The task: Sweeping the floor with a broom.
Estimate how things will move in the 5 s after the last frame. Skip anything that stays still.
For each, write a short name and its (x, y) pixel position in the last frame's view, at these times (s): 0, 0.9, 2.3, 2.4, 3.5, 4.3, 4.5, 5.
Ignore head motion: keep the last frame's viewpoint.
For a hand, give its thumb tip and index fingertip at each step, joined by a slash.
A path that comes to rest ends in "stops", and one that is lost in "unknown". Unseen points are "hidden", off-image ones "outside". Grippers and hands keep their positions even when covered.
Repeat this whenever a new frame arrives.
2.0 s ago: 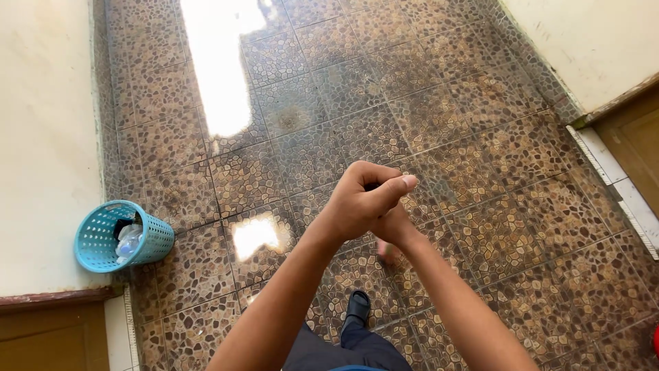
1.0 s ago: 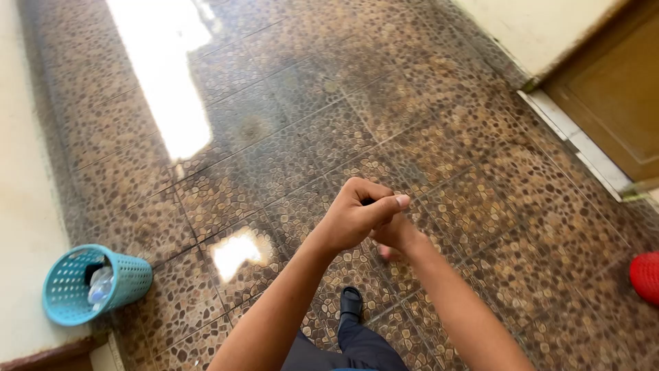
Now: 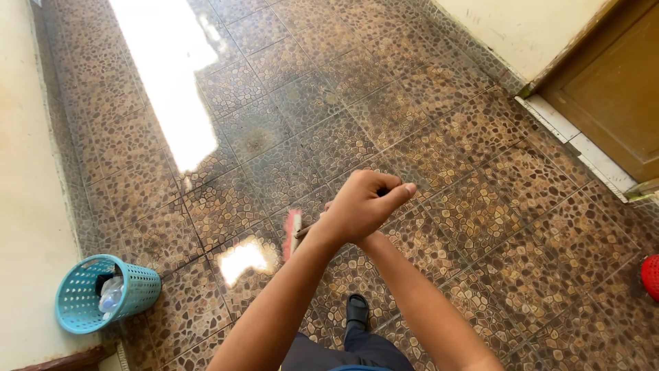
broom with pink bristles and brown handle: (299, 234) (429, 255) (401, 289) (397, 296) (510, 330) outside outside outside
left hand: (412, 188)/(387, 212) (523, 216)/(477, 229) (451, 235)/(434, 235) (436, 243)/(420, 242) (579, 257)/(550, 266) outside outside outside
right hand: (338, 197)/(334, 199) (411, 220)/(412, 203) (390, 234)/(394, 220) (382, 237)/(383, 228) (451, 270)/(458, 274) (469, 320)/(467, 330) (411, 322)/(406, 329) (466, 332)/(474, 330)

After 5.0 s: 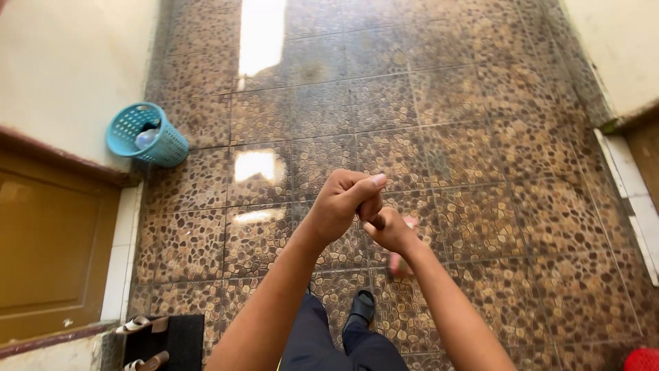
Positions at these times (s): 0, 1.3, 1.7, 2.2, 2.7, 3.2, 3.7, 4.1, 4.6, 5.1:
broom with pink bristles and brown handle: (395, 260) hidden (425, 289) (429, 309) (353, 239) (353, 233) (477, 288) (537, 328) (573, 323) outside
left hand: (379, 177)/(366, 212) (467, 226)/(433, 253) (468, 232)/(438, 258) (449, 238)/(414, 261) (386, 251)/(347, 263) (385, 242)/(351, 259) (467, 268)/(436, 276) (579, 335)/(539, 327) outside outside
right hand: (368, 227)/(375, 230) (349, 233)/(357, 209) (395, 254)/(399, 248) (398, 260)/(399, 254) (390, 222)/(363, 241) (355, 213)/(341, 219) (405, 266)/(408, 256) (465, 290)/(473, 275) (512, 305)/(507, 304) (481, 305)/(492, 296)

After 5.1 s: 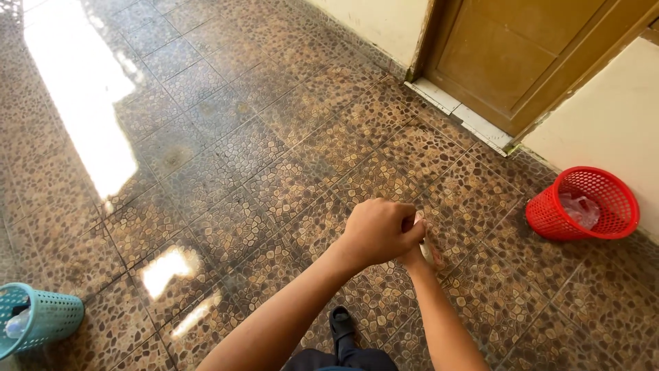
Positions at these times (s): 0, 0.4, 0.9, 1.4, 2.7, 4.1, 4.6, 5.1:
broom with pink bristles and brown handle: (425, 247) (373, 260) outside outside (213, 352) (570, 275) (614, 307) (457, 261)
left hand: (422, 225)/(404, 234) (324, 218)/(321, 237) (163, 317)/(178, 324) (130, 342)/(128, 361) outside (547, 238)/(530, 266) outside/(632, 254) outside/(631, 267)
right hand: (377, 234)/(381, 222) (330, 245)/(338, 252) (207, 302)/(207, 277) (174, 330)/(177, 315) (212, 339)/(217, 329) (482, 262)/(484, 264) (529, 247)/(532, 249) (438, 245)/(444, 243)

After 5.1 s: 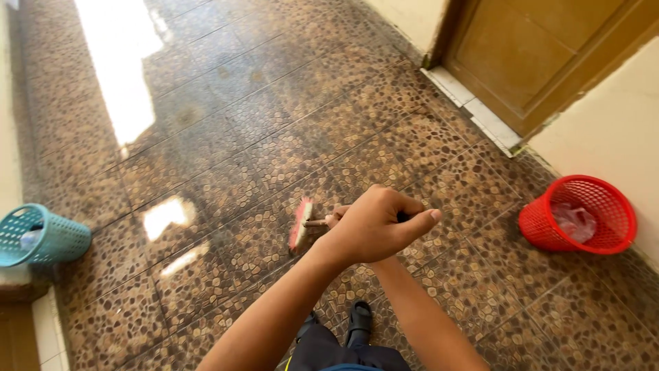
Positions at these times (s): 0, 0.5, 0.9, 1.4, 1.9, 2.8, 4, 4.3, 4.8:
broom with pink bristles and brown handle: (311, 224) (367, 244) (411, 256) (351, 254) (228, 221) (373, 242) (392, 146) (378, 129) (357, 123)
left hand: (440, 215)/(413, 236) (366, 159)/(352, 191) (409, 174)/(389, 200) (286, 169)/(277, 202) (309, 190)/(295, 219) (473, 156)/(445, 183) (419, 43)/(407, 66) (402, 25)/(391, 49) (342, 19)/(335, 44)
right hand: (330, 218)/(339, 218) (338, 211)/(337, 203) (385, 218)/(389, 218) (309, 228)/(317, 228) (262, 213)/(261, 215) (386, 200)/(384, 189) (387, 128)/(391, 135) (376, 118)/(383, 126) (343, 119)/(354, 124)

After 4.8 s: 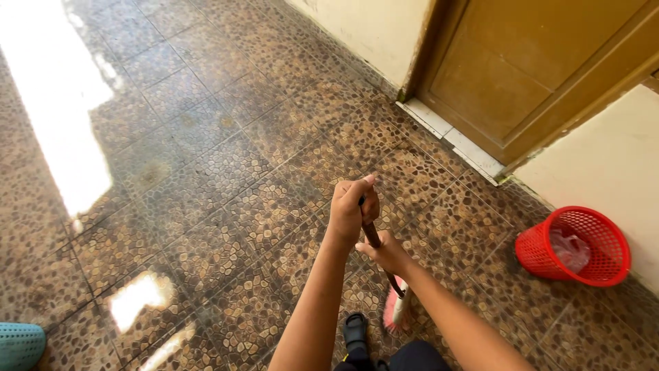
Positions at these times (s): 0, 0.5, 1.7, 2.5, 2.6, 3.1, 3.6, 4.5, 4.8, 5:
broom with pink bristles and brown handle: (393, 283) (340, 282) (392, 262) (404, 276) (430, 279) (433, 262) (346, 253) (333, 232) (350, 226) (417, 239)
left hand: (369, 176)/(362, 208) (337, 174)/(329, 214) (427, 168)/(406, 208) (389, 196)/(382, 228) (417, 204)/(409, 234) (509, 177)/(476, 206) (395, 151)/(383, 185) (404, 156)/(391, 189) (436, 170)/(418, 201) (504, 176)/(482, 208)
right hand: (358, 246)/(372, 252) (323, 242)/(328, 242) (368, 225)/(366, 209) (364, 243)/(363, 236) (389, 246)/(391, 241) (403, 223)/(400, 205) (335, 219)/(329, 206) (350, 219)/(350, 212) (360, 214)/(353, 214) (383, 226)/(382, 224)

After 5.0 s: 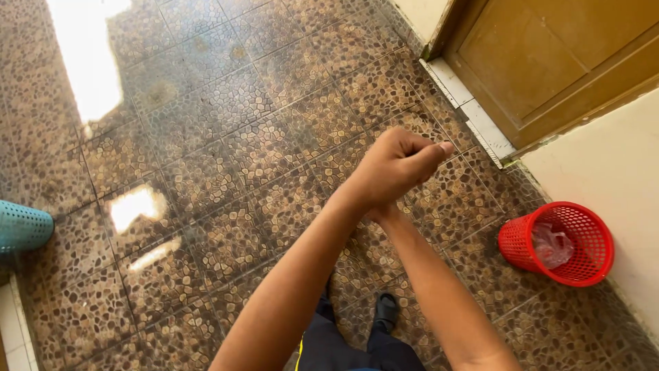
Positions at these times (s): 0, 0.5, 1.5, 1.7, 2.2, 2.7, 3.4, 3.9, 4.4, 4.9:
broom with pink bristles and brown handle: (369, 207) (559, 285) (476, 273) (498, 319) (563, 308) (459, 326) (435, 306) (352, 333) outside outside
left hand: (446, 148)/(416, 180) (511, 219)/(497, 248) (586, 300)/(546, 326) (575, 291)/(548, 318) (556, 272)/(533, 302) (642, 276)/(569, 304) (530, 244)/(504, 279) (386, 286)/(372, 318) (180, 361)/outside outside
right hand: (352, 192)/(353, 190) (468, 252)/(474, 258) (450, 249)/(438, 258) (428, 264)/(437, 265) (472, 262)/(481, 273) (410, 256)/(405, 241) (400, 253)/(398, 245) (339, 267)/(338, 254) (250, 308)/(258, 308) (217, 335)/(226, 338)

